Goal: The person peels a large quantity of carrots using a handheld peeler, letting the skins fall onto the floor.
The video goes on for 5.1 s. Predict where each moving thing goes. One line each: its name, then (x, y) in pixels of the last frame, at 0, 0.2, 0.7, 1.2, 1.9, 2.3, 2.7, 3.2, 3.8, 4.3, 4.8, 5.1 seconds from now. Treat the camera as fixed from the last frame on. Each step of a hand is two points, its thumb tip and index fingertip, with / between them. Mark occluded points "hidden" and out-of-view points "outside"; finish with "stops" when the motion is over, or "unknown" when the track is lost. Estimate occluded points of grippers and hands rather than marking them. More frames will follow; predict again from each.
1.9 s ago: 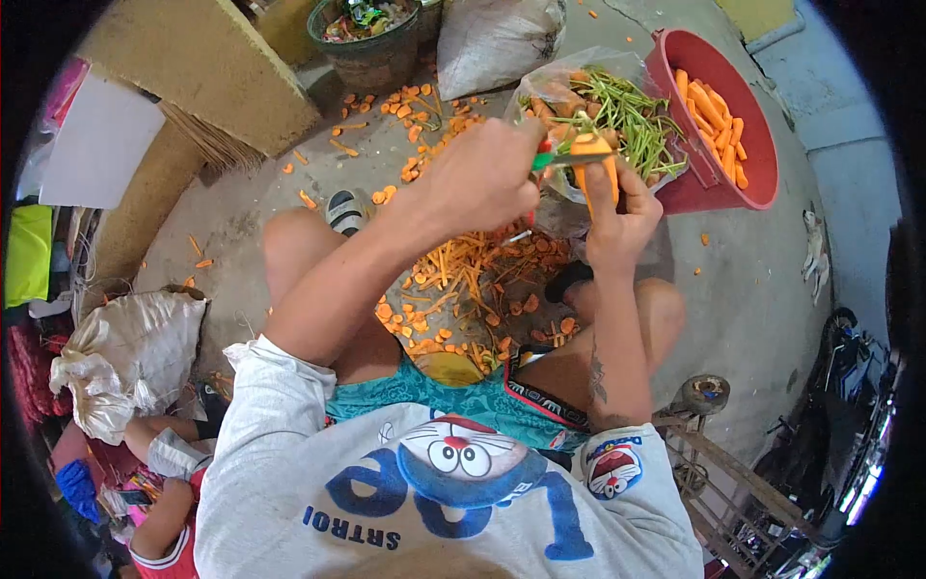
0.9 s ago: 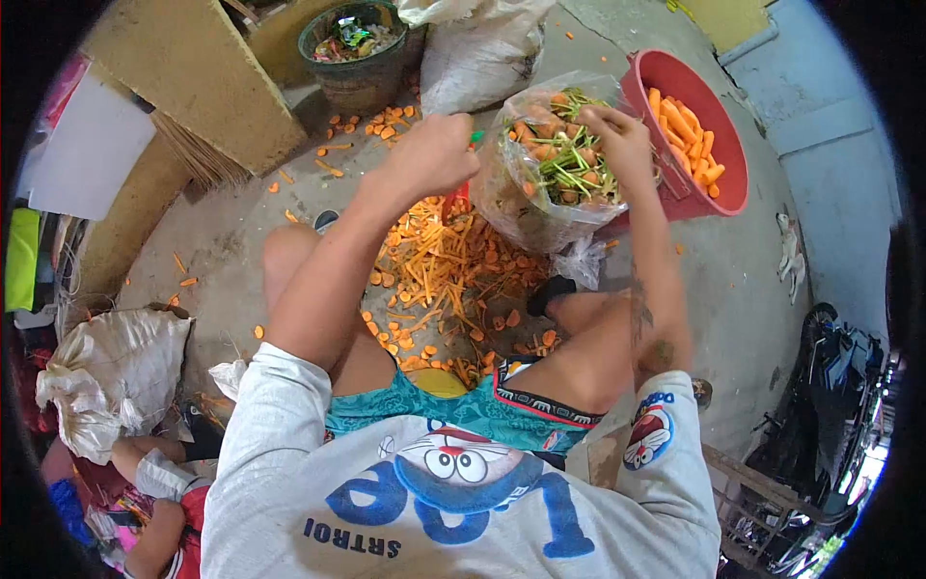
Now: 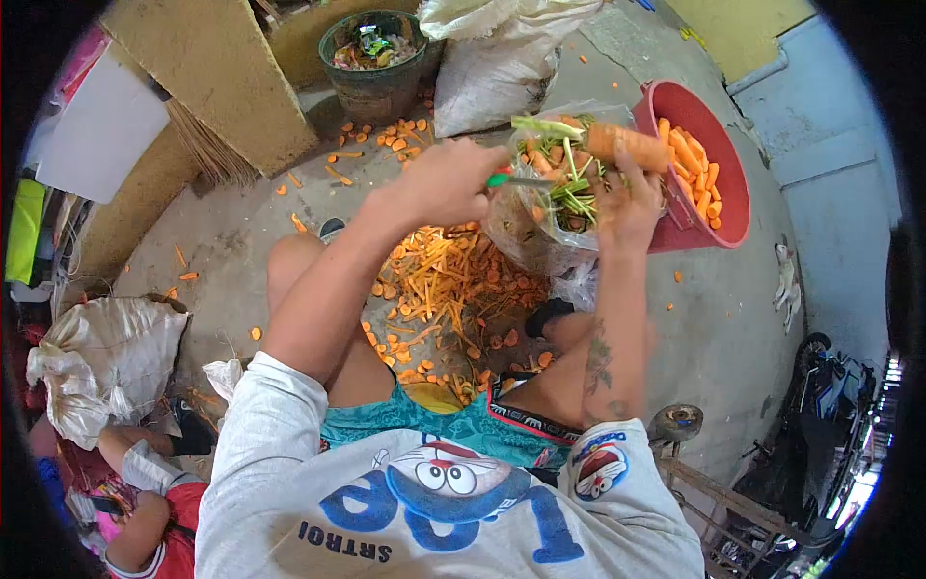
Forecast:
green-handled knife: (506, 179) (523, 161) (497, 144) (513, 158) (504, 161) (517, 169) (513, 174) (507, 179) (485, 128) (429, 84) (493, 150) (468, 128)
orange-red plastic peeler: hidden hidden (488, 202) (495, 214) (480, 218) (483, 225) (485, 237) (476, 237) (542, 179) (492, 110) (546, 190) (523, 157)
short thick carrot: (625, 146) (581, 154) (572, 160) (558, 183) (561, 190) (561, 194) (560, 190) (560, 205) (561, 195) stops
left hand: (485, 186)/(491, 168) (507, 174)/(502, 154) (492, 157)/(482, 146) (499, 171)/(493, 154) (486, 182)/(475, 174) (503, 184)/(491, 173) (505, 188)/(497, 178) (493, 195)/(488, 182) (536, 155)/(530, 142) (489, 101)/(477, 90) (538, 149)/(530, 138) (525, 143)/(509, 128)
right hand: (627, 149)/(632, 138) (588, 163)/(580, 151) (593, 175)/(599, 150) (590, 176)/(565, 164) (595, 178)/(566, 166) (589, 180)/(559, 175) (557, 200)/(566, 191) (542, 217)/(574, 196) (594, 178)/(569, 163) (593, 188)/(568, 176) (596, 181)/(574, 165) (592, 181)/(567, 169)

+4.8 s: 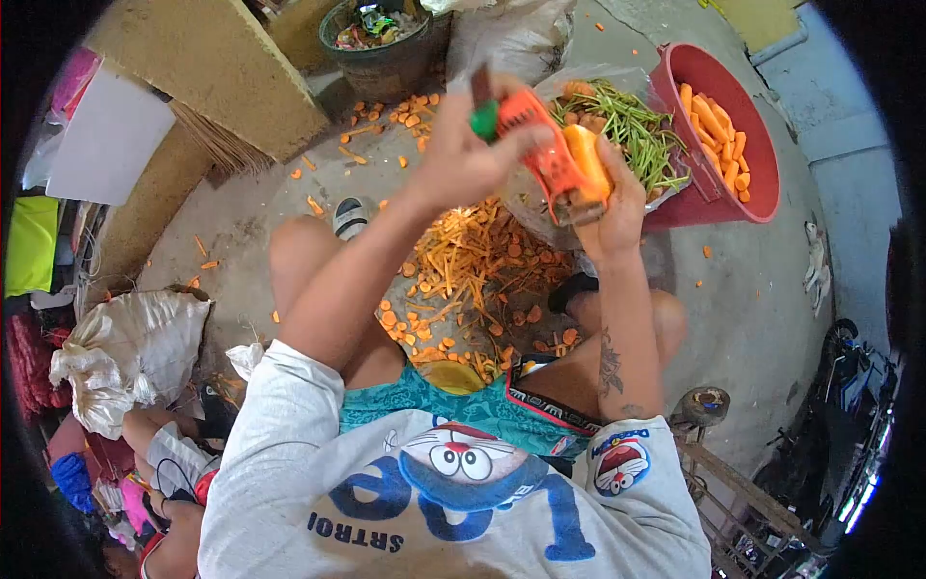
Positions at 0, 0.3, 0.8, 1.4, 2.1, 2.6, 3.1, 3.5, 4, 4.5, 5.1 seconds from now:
green-handled knife: (483, 111) (456, 91) (433, 65) (482, 120) (458, 76) (277, 67) (215, 102) (262, 119) (268, 111) (307, 89) (523, 100)
orange-red plastic peeler: (547, 152) (520, 118) (506, 96) (550, 161) (529, 111) (354, 41) (277, 92) (272, 91) (267, 90) (367, 70) (576, 159)
short thick carrot: (587, 165) (581, 166) (580, 175) (586, 170) (488, 140) (424, 127) (424, 127) (426, 130) (418, 153) (467, 149) (602, 189)
left hand: (534, 107)/(523, 95) (520, 102)/(502, 88) (509, 84)/(493, 70) (540, 119)/(522, 107) (518, 91)/(509, 85) (311, 18)/(311, 31) (228, 78)/(234, 76) (258, 89)/(258, 83) (252, 70)/(257, 68) (341, 33)/(337, 38) (585, 133)/(571, 122)
right hand: (607, 142)/(581, 125) (602, 142)/(575, 130) (601, 152)/(575, 137) (608, 144)/(586, 129) (606, 133)/(570, 122) (579, 137)/(556, 134) (435, 143)/(438, 148) (426, 132)/(432, 120) (418, 158)/(427, 149) (479, 127)/(461, 136) (615, 170)/(591, 154)

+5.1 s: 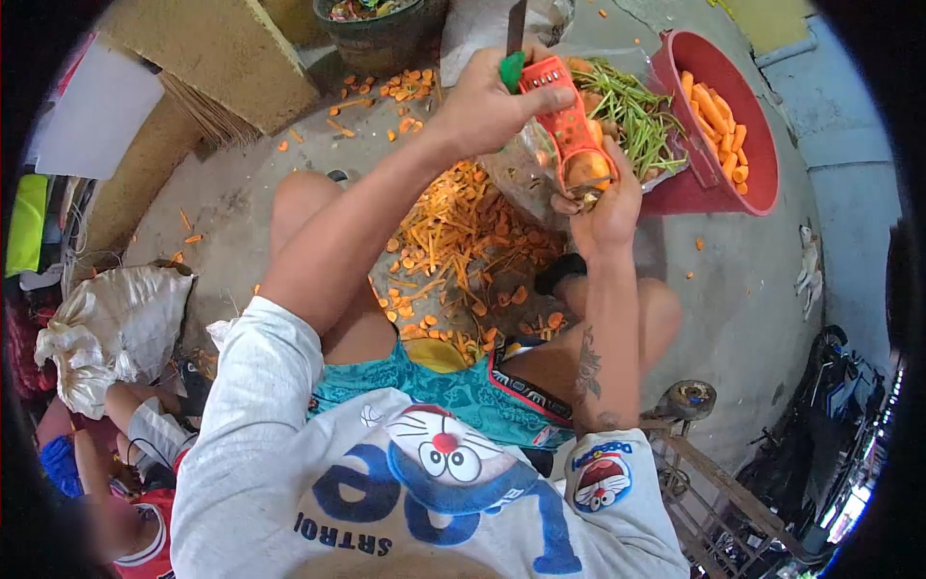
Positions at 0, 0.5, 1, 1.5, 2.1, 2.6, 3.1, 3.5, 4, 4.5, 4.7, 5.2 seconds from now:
green-handled knife: (512, 61) (525, 64) (467, 31) (527, 89) (483, 41) (464, 27) (545, 103) (580, 152) (558, 128) (498, 85) (484, 69) (449, 62)
orange-red plastic peeler: (567, 124) (582, 138) (537, 67) (586, 147) (555, 97) (528, 67) (539, 139) (533, 211) (499, 177) (469, 150) (456, 138) (430, 128)
short thick carrot: (595, 162) (602, 174) (606, 172) (607, 177) (590, 144) (581, 158) (625, 165) (604, 169) (607, 163) (755, 140) hidden hidden
left hand: (578, 97)/(563, 87) (591, 99)/(576, 86) (532, 45)/(524, 42) (584, 100)/(572, 82) (551, 64)/(537, 58) (532, 52)/(518, 47) (537, 114)/(531, 92) (550, 157)/(545, 137) (529, 140)/(521, 127) (481, 105)/(467, 98) (466, 86)/(455, 78) (433, 77)/(424, 71)
right hand: (610, 143)/(584, 125) (630, 153)/(601, 137) (637, 158)/(602, 133) (634, 151)/(605, 129) (628, 138)/(590, 120) (609, 141)/(578, 129) (664, 157)/(631, 139) (632, 156)/(603, 145) (631, 154)/(605, 148) (758, 144)/(751, 125) (725, 121)/(710, 108) (554, 116)/(554, 105)

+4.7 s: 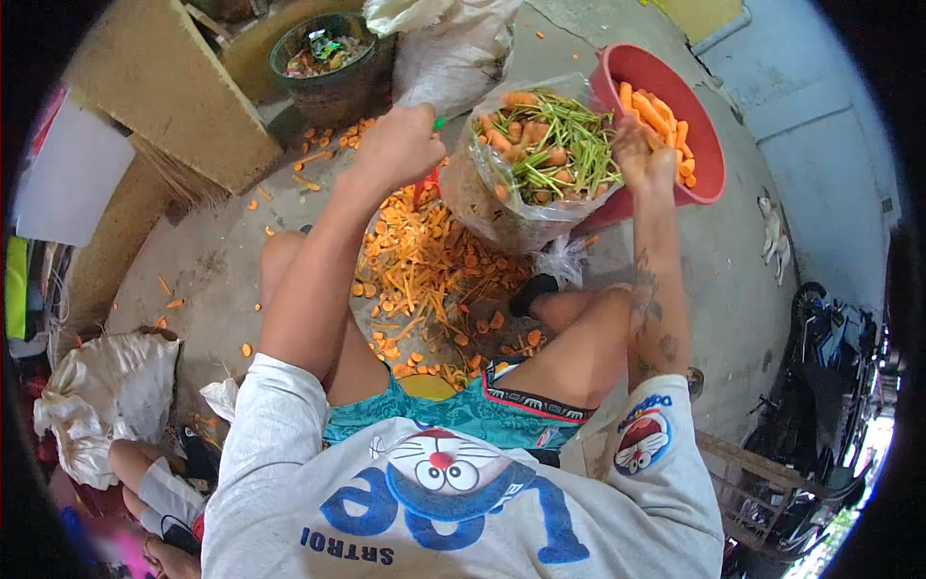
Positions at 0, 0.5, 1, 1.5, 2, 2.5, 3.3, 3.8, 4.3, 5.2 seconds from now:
green-handled knife: (443, 122) (412, 118) (409, 107) (478, 151) (489, 150) (427, 95) (456, 129) (397, 89) (381, 85) (425, 116)
orange-red plastic peeler: (425, 185) (402, 179) (405, 164) (471, 207) (480, 142) (476, 133) (513, 176) (460, 110) (446, 96) (489, 142)
long tapered carrot: hidden hidden (573, 119) (521, 177) (547, 155) (550, 184) (537, 202) (528, 200) (532, 194) (545, 190)
left hand: (429, 139)/(418, 132) (400, 133)/(391, 128) (402, 126)/(396, 116) (470, 160)/(461, 148) (468, 166)/(466, 144) (477, 115)/(466, 110) (514, 152)/(509, 139) (463, 97)/(451, 93) (444, 88)/(433, 81) (487, 124)/(475, 114)
right hand: (658, 126)/(644, 117) (506, 151)/(504, 140) (583, 129)/(577, 115) (527, 170)/(521, 166) (579, 164)/(561, 155) (569, 174)/(548, 156) (557, 177)/(526, 160) (553, 188)/(517, 171) (555, 194)/(517, 174) (564, 182)/(531, 163)

